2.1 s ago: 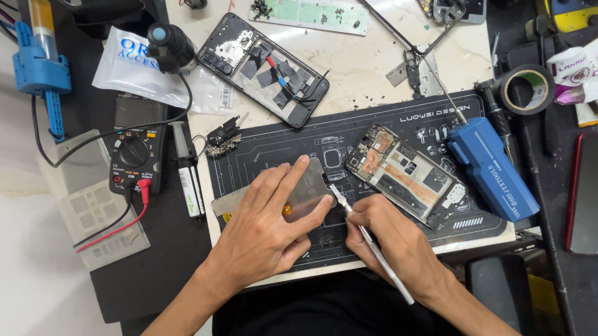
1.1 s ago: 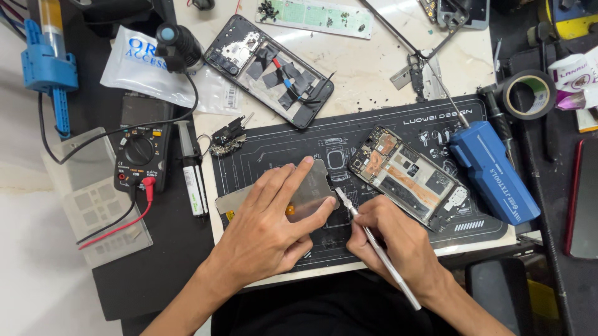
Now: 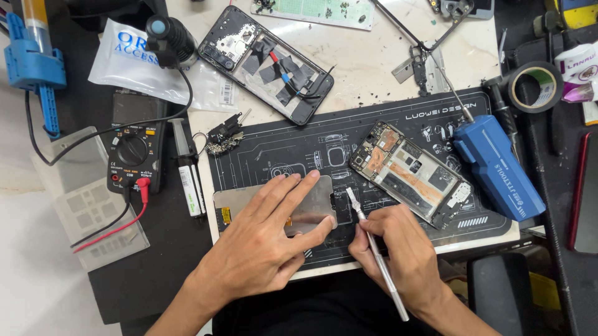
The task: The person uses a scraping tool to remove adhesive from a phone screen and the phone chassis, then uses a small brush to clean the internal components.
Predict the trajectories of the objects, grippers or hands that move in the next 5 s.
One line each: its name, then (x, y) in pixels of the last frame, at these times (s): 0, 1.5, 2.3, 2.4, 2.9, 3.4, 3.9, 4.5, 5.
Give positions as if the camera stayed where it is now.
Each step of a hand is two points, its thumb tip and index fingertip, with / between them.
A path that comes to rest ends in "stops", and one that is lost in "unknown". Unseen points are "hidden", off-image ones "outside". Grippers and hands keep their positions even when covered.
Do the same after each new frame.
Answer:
phone screen panel with grey metal back: (275, 207) (276, 214) (276, 215) (276, 216) (276, 217) (276, 218) (278, 217) (278, 214) (276, 221)
silver scraping knife: (376, 250) (367, 260) (366, 259) (366, 260) (365, 259) (361, 255) (366, 257) (367, 248) (388, 236)
left hand: (302, 255)/(331, 224) (321, 240)/(325, 192) (319, 240)/(325, 192) (319, 240)/(324, 192) (319, 241)/(324, 194) (319, 242)/(324, 196) (320, 242)/(326, 194) (320, 238)/(326, 192) (323, 239)/(330, 175)
right hand: (357, 231)/(369, 224) (346, 238)/(357, 229) (344, 238)/(355, 229) (343, 238)/(355, 230) (344, 238)/(354, 231) (342, 235)/(352, 226) (345, 236)/(357, 227) (347, 226)/(358, 217) (359, 217)/(355, 192)

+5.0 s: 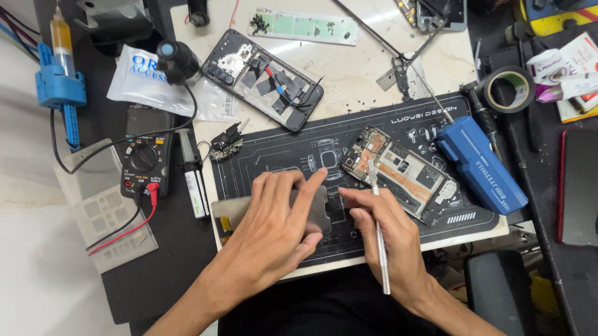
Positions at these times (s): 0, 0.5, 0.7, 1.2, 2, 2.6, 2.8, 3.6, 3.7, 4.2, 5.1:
phone screen panel with grey metal back: (271, 217) (280, 230) (302, 218) (303, 232) (344, 282) (317, 233) (300, 248) (299, 261) (299, 259) (297, 256) (298, 248)
silver scraping knife: (378, 229) (400, 239) (433, 239) (435, 251) (512, 260) (494, 263) (497, 261) (473, 250) (472, 246) (472, 257) (466, 248)
left hand: (317, 234)/(319, 171) (329, 232)/(347, 205) (344, 223)/(337, 200) (343, 219)/(347, 215) (378, 278)/(389, 264) (376, 259)/(371, 230) (364, 266)/(371, 235) (373, 275)/(363, 249) (374, 274)/(361, 248) (369, 267)/(356, 243) (365, 252)/(356, 234)
right hand: (350, 212)/(345, 189) (346, 220)/(344, 212) (362, 220)/(363, 215) (385, 225)/(389, 214) (447, 226)/(449, 253) (410, 252)/(405, 231) (412, 247)/(410, 235) (404, 241)/(401, 242) (403, 239)/(397, 240) (403, 247)/(403, 242) (398, 238)/(401, 228)

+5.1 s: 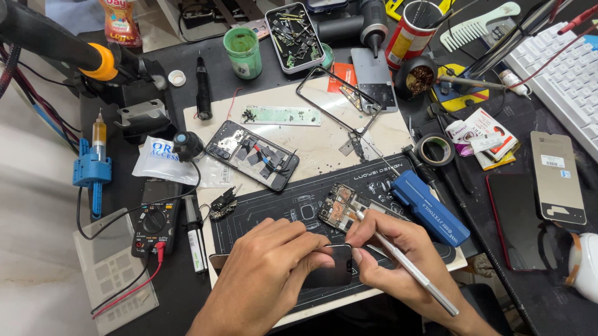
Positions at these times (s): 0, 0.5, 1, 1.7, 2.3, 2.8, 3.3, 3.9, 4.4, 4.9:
phone screen panel with grey metal back: (282, 269) (281, 267) (299, 273) (299, 284) (267, 266) (265, 258) stops
silver scraping knife: (402, 258) (400, 257) (431, 251) (432, 263) (366, 286) (352, 280) (348, 279) (347, 279) (343, 275) (342, 273)
left hand: (327, 260)/(320, 249) (326, 257)/(318, 248) (326, 257)/(322, 254) (330, 262)/(333, 264) (298, 251)/(289, 237) (302, 278)/(289, 226) (304, 276)/(287, 227) (305, 276)/(298, 232) stops
right hand: (356, 258)/(356, 250) (354, 258)/(353, 249) (374, 243)/(368, 228) (385, 243)/(363, 245) (338, 273)/(342, 260) (334, 272)/(339, 259) (328, 267)/(336, 254) (323, 266)/(332, 256) (323, 265)/(330, 253) (321, 264)/(328, 251)

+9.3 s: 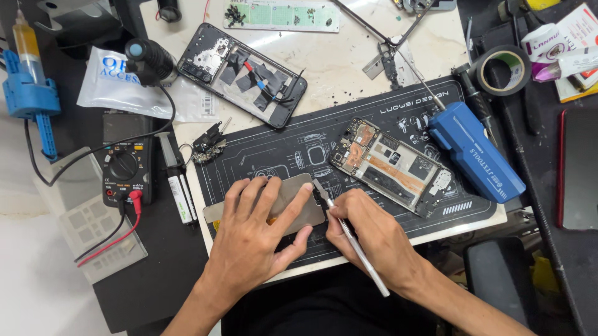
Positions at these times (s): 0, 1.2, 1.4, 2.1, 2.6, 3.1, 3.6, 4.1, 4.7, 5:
phone screen panel with grey metal back: (264, 209) (264, 208) (265, 208) (265, 209) (264, 211) (265, 209) (266, 209) (267, 211) (287, 265) (309, 300)
silver scraping knife: (350, 237) (350, 238) (350, 237) (351, 236) (351, 236) (350, 234) (361, 224) (369, 227) (415, 280) (415, 298)
left hand: (309, 232)/(307, 188) (308, 231)/(306, 187) (308, 231)/(307, 187) (310, 232)/(308, 187) (309, 233)/(307, 189) (309, 232)/(308, 188) (310, 233)/(301, 180) (311, 232)/(298, 161) (326, 268)/(326, 250) (330, 293)/(338, 291)
right hand: (329, 226)/(339, 213) (327, 224)/(336, 210) (327, 224)/(336, 209) (328, 222)/(338, 210) (328, 222)/(334, 208) (328, 220)/(335, 207) (339, 203)/(344, 193) (340, 202)/(335, 189) (349, 271)/(365, 267) (377, 321)/(382, 309)

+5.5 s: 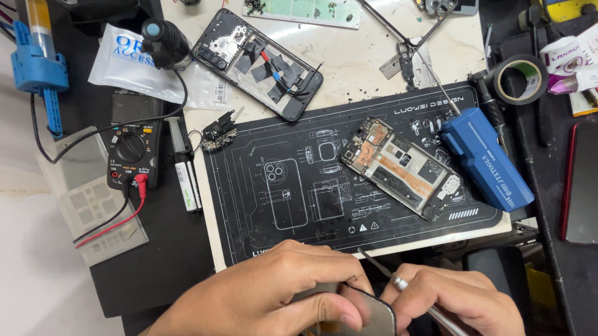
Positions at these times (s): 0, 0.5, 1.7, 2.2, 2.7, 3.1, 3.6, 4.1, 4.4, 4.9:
phone screen panel with grey metal back: (332, 310) (328, 306) (288, 287) (278, 278) (286, 213) (277, 200) (271, 167) (271, 164) (270, 167) (270, 169)
silver scraping knife: (432, 308) (432, 306) (420, 291) (461, 280) (415, 250) (398, 243) (382, 251) (374, 254) (370, 258) (367, 262)
left hand: (355, 314)/(353, 313) (355, 319)/(352, 313) (329, 281)/(345, 241) (318, 272)/(347, 236) (327, 220)/(326, 196) (333, 241)/(320, 191) (302, 225)/(316, 186) (302, 232)/(317, 198) stops
right hand: (406, 329)/(408, 330) (398, 328)/(401, 326) (383, 279)/(395, 277) (421, 254)/(412, 257) (388, 220)/(371, 205) (367, 220)/(375, 208) (352, 229)/(365, 221) (343, 232)/(357, 225) (341, 234)/(352, 227) (340, 234)/(349, 230)

